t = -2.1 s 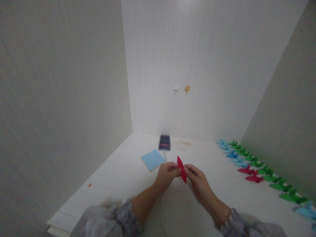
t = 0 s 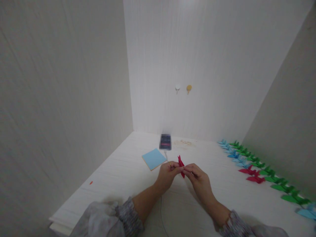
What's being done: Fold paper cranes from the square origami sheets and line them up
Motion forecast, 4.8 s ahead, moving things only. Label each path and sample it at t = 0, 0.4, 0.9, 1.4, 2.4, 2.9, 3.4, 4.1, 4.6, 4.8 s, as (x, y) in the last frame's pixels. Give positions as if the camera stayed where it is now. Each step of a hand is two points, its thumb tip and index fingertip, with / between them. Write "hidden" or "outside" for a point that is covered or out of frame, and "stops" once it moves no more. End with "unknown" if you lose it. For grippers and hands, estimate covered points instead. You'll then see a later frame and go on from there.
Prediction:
right hand: (185, 171)/(182, 171) (186, 169)/(184, 166) (186, 168)/(182, 167) (186, 168)/(183, 167) (187, 168)/(190, 164) (184, 170)/(183, 169) (184, 172)/(183, 171) (183, 172)/(184, 175) (186, 172)/(186, 167) (186, 172)/(186, 167)

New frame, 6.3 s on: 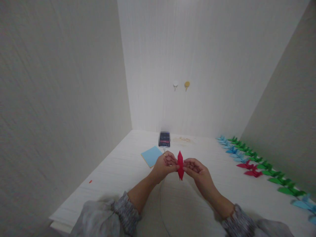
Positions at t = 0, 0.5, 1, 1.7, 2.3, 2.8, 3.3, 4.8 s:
red origami paper crane: (181, 166) (182, 166) (182, 167) (181, 169) (181, 169) (182, 166) (184, 165) (188, 163)
left hand: (181, 168)/(175, 160) (181, 167)/(173, 158) (181, 169)/(173, 158) (182, 169)/(175, 160) (183, 168)/(172, 159) (184, 172)/(176, 159) (186, 177)/(177, 162) (182, 169)/(177, 164)
right hand: (185, 168)/(184, 163) (184, 166)/(183, 166) (184, 166)/(182, 167) (183, 169)/(184, 170) (181, 167)/(183, 171) (184, 165)/(185, 170) (183, 166)/(183, 171) (188, 164)/(186, 165)

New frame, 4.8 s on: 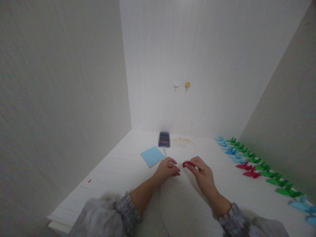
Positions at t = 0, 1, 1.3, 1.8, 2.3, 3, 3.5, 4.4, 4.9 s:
red origami paper crane: (188, 164) (181, 171) (181, 164) (181, 164) (180, 163) (177, 169) (177, 171) (182, 164) (181, 163)
left hand: (182, 169)/(177, 164) (181, 168)/(180, 166) (181, 167)/(180, 165) (180, 163)/(180, 165) (181, 166)/(179, 165) (180, 164)/(178, 166) (179, 162)/(177, 169) (183, 168)/(185, 166) (183, 168)/(181, 164)
right hand: (188, 165)/(186, 166) (185, 174)/(180, 173) (183, 169)/(183, 171) (183, 167)/(184, 168) (181, 169)/(182, 167) (179, 171)/(179, 174) (178, 174)/(178, 178) (186, 165)/(183, 166) (184, 166)/(182, 166)

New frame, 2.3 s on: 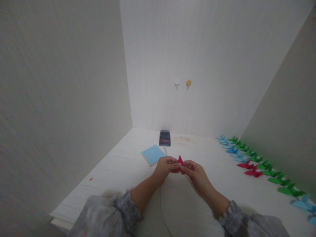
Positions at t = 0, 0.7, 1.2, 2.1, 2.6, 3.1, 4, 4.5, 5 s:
red origami paper crane: (181, 162) (178, 167) (178, 169) (183, 163) stops
right hand: (182, 167)/(182, 166) (180, 169)/(180, 172) (178, 172)/(179, 176) (186, 163)/(183, 165) (184, 164)/(182, 164) (183, 165)/(183, 166) (181, 169)/(185, 165) (184, 166)/(185, 165) (184, 167)/(184, 166)

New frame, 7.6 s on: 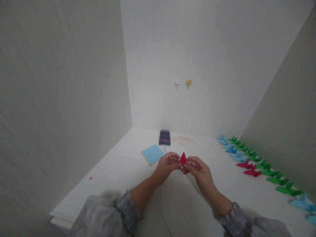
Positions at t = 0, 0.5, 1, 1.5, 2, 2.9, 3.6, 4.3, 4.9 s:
red origami paper crane: (183, 159) (183, 162) (184, 164) (184, 165) (184, 167) (182, 166) (184, 161) (181, 163) (183, 164)
left hand: (182, 165)/(180, 159) (183, 168)/(183, 163) (182, 168)/(182, 165) (183, 167)/(180, 162) (183, 167)/(174, 158) (183, 166)/(172, 156) (183, 165)/(185, 162) (184, 164)/(184, 165) (183, 165)/(182, 161)
right hand: (186, 164)/(187, 160) (186, 166)/(185, 165) (188, 167)/(185, 165) (186, 167)/(187, 162) (185, 167)/(188, 161) (185, 167)/(183, 169) (184, 166)/(187, 172) (185, 166)/(185, 161) (186, 165)/(185, 163)

